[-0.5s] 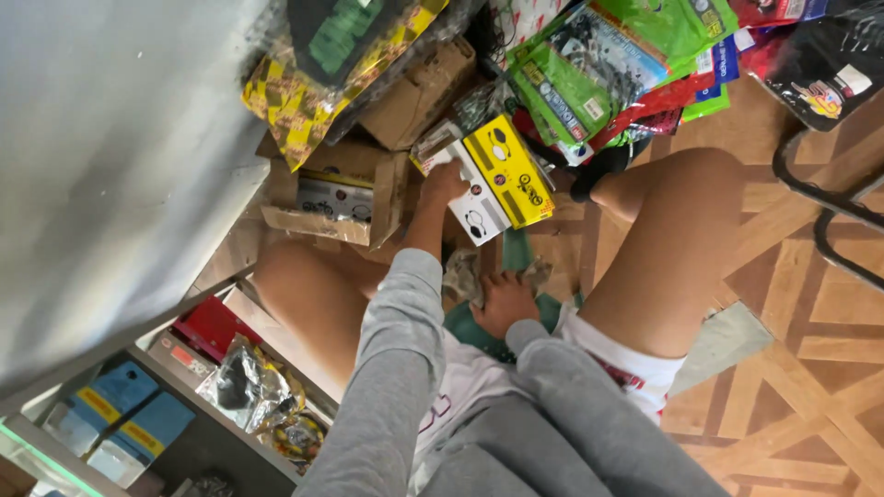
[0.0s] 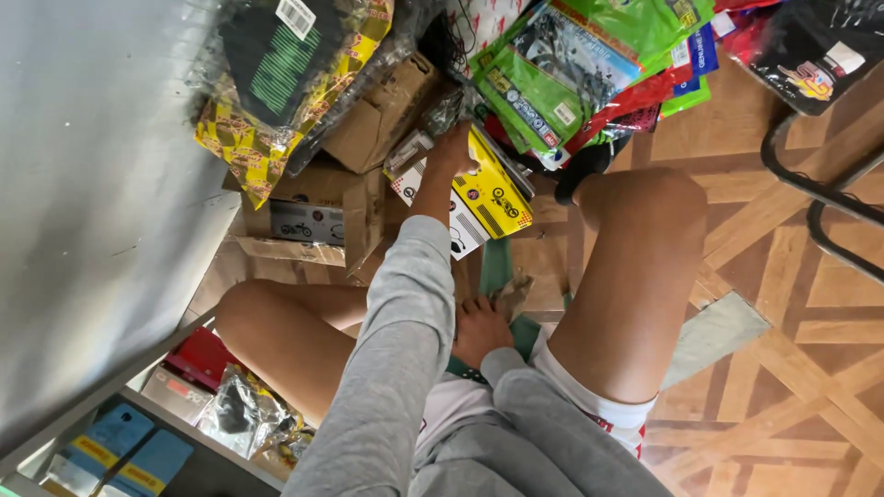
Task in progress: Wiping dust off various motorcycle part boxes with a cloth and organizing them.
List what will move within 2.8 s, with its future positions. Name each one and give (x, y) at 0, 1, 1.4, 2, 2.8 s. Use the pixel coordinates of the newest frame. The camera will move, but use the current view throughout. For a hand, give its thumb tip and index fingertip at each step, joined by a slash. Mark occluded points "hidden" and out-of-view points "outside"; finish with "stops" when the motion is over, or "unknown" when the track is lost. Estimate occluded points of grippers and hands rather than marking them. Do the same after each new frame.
yellow motorcycle mirror box: (490, 185) (474, 200) (354, 243) (264, 293) (273, 301)
left hand: (477, 163)/(468, 122) (447, 187)/(441, 163) (308, 250)/(290, 235) (224, 304)/(211, 319) (239, 305)/(225, 319)
right hand: (445, 331)/(457, 310) (453, 339)/(461, 309) (456, 342)/(469, 315) stops

